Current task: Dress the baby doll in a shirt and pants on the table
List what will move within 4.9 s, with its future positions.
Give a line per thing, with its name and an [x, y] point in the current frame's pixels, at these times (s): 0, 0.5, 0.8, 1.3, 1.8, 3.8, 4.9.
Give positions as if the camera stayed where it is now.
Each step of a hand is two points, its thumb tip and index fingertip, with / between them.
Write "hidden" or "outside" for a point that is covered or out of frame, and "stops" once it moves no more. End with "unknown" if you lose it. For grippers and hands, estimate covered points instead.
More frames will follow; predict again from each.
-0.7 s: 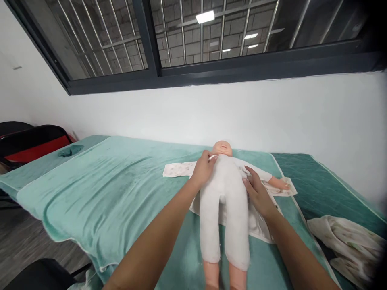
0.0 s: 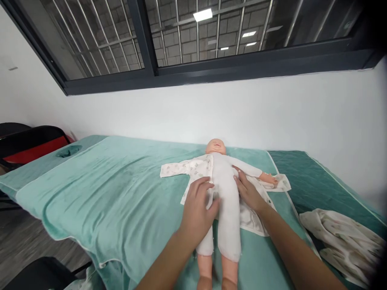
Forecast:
baby doll: [223, 189] [222, 188] [219, 189] [219, 189] [216, 187] [205, 186] [212, 197]
white printed baby shirt: [201, 172] [205, 177] [204, 182] [203, 182] [204, 180] [241, 187] [216, 180]
left hand: [218, 200]/[218, 188] [217, 201]/[222, 200] [186, 181]/[188, 176] [181, 178]/[179, 165] [190, 186]/[193, 184] [240, 173]/[241, 168] [215, 156]/[220, 154]

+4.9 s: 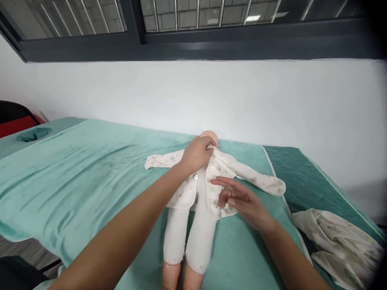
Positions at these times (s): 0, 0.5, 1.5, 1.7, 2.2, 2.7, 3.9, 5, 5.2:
baby doll: [200, 192] [200, 192] [200, 192] [200, 192] [200, 192] [200, 192] [206, 196] [203, 180] [203, 180]
white printed baby shirt: [209, 177] [198, 177] [208, 179] [208, 179] [204, 180] [205, 179] [207, 177] [206, 161] [207, 162]
left hand: [210, 150]/[216, 148] [168, 194]/[175, 186] [173, 208]/[180, 200] [172, 213]/[178, 207] [164, 199]/[168, 197] [169, 199]/[174, 198] [188, 164]/[196, 166] [149, 149]/[150, 145] [149, 150]/[149, 146]
right hand: [229, 197]/[220, 179] [216, 205]/[216, 184] [236, 214]/[232, 210] [235, 215]/[237, 200] [214, 215]/[206, 200] [211, 154]/[214, 153] [237, 170]/[228, 168] [272, 157]/[261, 150] [274, 156]/[265, 151]

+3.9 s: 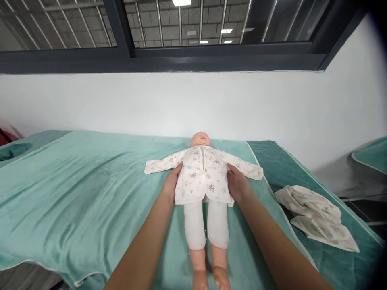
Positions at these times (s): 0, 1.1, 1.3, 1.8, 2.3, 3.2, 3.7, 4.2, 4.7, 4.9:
baby doll: [204, 188] [201, 173] stops
white printed baby shirt: [203, 173] [201, 161] [201, 161] [200, 160] [201, 161] [201, 162] [201, 161] [199, 156] [201, 161] [201, 162]
left hand: [185, 164]/[192, 165] [146, 155]/[146, 151] [145, 156]/[145, 152] [168, 175]/[172, 171] [178, 187]/[180, 184] [177, 186]/[181, 185] [176, 179]/[175, 168] [168, 165]/[174, 171] [165, 168]/[165, 172] [164, 171]/[160, 175]
right hand: [228, 163]/[220, 163] [254, 150]/[245, 145] [255, 149]/[248, 146] [248, 167]/[257, 161] [223, 187]/[225, 176] [231, 187]/[228, 178] [228, 189]/[223, 174] [221, 174]/[219, 170] [243, 170]/[232, 169] [243, 184]/[235, 185]

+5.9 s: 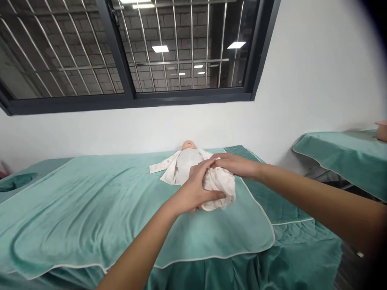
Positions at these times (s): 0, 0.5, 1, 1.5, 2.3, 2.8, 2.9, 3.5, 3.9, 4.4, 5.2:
white printed baby pants: [218, 188] [191, 164] [181, 158] [187, 171] [182, 174] [193, 180] [185, 172] [179, 169] [172, 173] [168, 171] [178, 182]
left hand: [221, 192]/[214, 160] [179, 164]/[180, 155] [186, 143]/[188, 142] [179, 140]/[182, 133] [183, 144]/[189, 145] [182, 156]/[188, 151] [176, 151]/[182, 147] [171, 150]/[179, 145] [172, 155]/[183, 152] [163, 143]/[180, 144] [187, 164]/[190, 169]
right hand: [213, 165]/[209, 166] [204, 148]/[201, 144] [198, 164]/[188, 159] [197, 144]/[199, 146] [196, 162]/[187, 158] [199, 129]/[192, 138] [192, 144]/[186, 150] [181, 137]/[174, 150] [176, 145]/[172, 147] [181, 148]/[171, 150] [189, 149]/[183, 154]

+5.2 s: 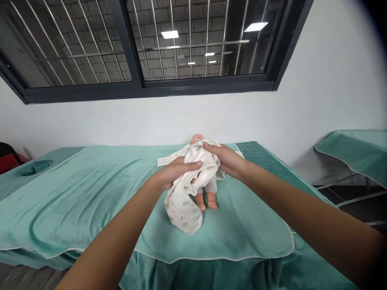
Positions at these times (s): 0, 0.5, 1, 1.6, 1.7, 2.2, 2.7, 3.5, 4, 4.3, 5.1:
white printed baby pants: [191, 182] [198, 205] [202, 212] [204, 206] [202, 203] [201, 198] [197, 197] [202, 188] stops
left hand: [202, 161]/[203, 166] [211, 184]/[212, 185] [218, 197]/[217, 199] [217, 198]/[218, 186] [215, 191]/[214, 183] [211, 179]/[209, 175] [193, 180]/[193, 177] [209, 172]/[209, 163] [199, 163]/[198, 165] [200, 163]/[202, 165] [205, 167]/[205, 165]
right hand: [204, 143]/[196, 148] [212, 188]/[208, 186] [217, 197]/[212, 199] [225, 184]/[224, 185] [224, 182]/[224, 183] [223, 177]/[222, 175] [205, 176]/[204, 180] [211, 157]/[210, 162] [203, 171]/[199, 167] [206, 165]/[206, 164] [206, 168]/[203, 165]

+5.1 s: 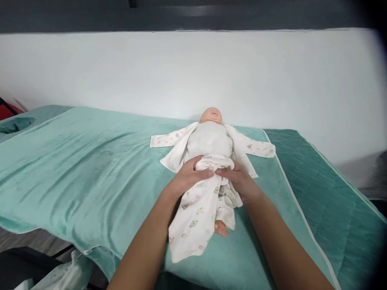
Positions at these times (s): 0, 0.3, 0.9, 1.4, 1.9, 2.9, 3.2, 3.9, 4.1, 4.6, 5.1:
white printed baby pants: [204, 201] [209, 202] [205, 195] [207, 197] [205, 191] [211, 201] [210, 224] [202, 225] [205, 226] [198, 213] [200, 195]
left hand: [215, 171]/[215, 164] [214, 177]/[216, 169] [208, 167]/[207, 163] [220, 181]/[219, 162] [206, 170]/[205, 160] [204, 191]/[201, 181] [204, 243]/[199, 219] [191, 231]/[192, 218] [192, 226]/[193, 206] [183, 188]/[179, 184] [187, 168]/[185, 165]
right hand: [216, 170]/[211, 162] [217, 164]/[214, 160] [210, 170]/[206, 160] [216, 165]/[216, 161] [209, 172]/[205, 164] [208, 181]/[210, 178] [207, 195]/[203, 192] [197, 202]/[204, 204] [200, 203]/[202, 204] [202, 209]/[199, 198] [207, 189]/[204, 186]

